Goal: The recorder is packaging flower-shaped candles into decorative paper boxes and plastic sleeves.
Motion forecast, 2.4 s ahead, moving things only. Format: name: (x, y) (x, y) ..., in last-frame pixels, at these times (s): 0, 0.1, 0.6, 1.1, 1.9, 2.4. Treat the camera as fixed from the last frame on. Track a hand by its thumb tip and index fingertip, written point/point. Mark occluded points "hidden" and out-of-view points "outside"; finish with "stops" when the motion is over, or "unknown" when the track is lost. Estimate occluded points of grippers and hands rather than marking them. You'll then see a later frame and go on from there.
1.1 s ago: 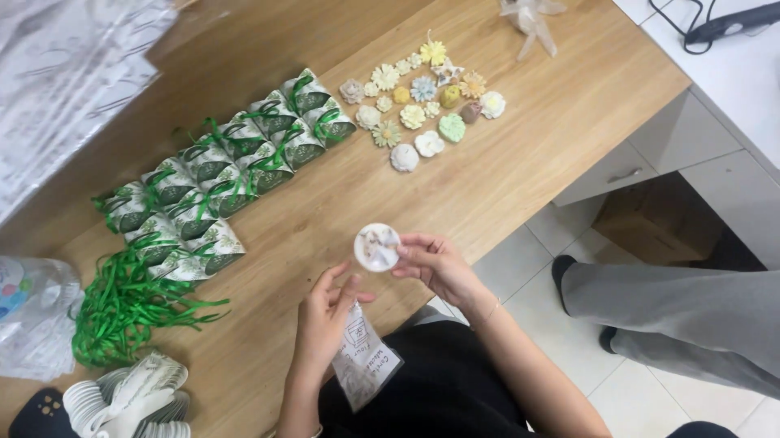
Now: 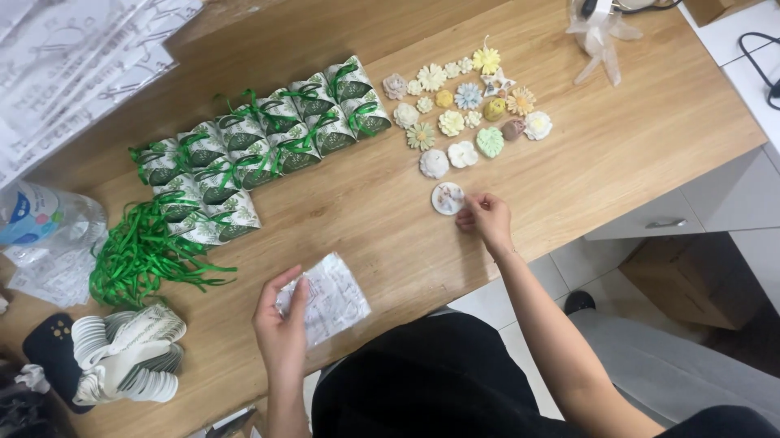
printed plastic sleeve: (324, 299) (328, 287) (326, 257) (251, 349) (49, 406) (10, 310)
left hand: (304, 283)/(297, 269) (302, 273)/(303, 263) (329, 285)/(273, 247) (229, 351)/(178, 309) (62, 419)/(21, 404) (28, 320)/outside
right hand: (468, 195)/(468, 206) (466, 200)/(464, 207) (355, 270)/(346, 264) (285, 336)/(288, 325) (123, 346)/(125, 322) outside

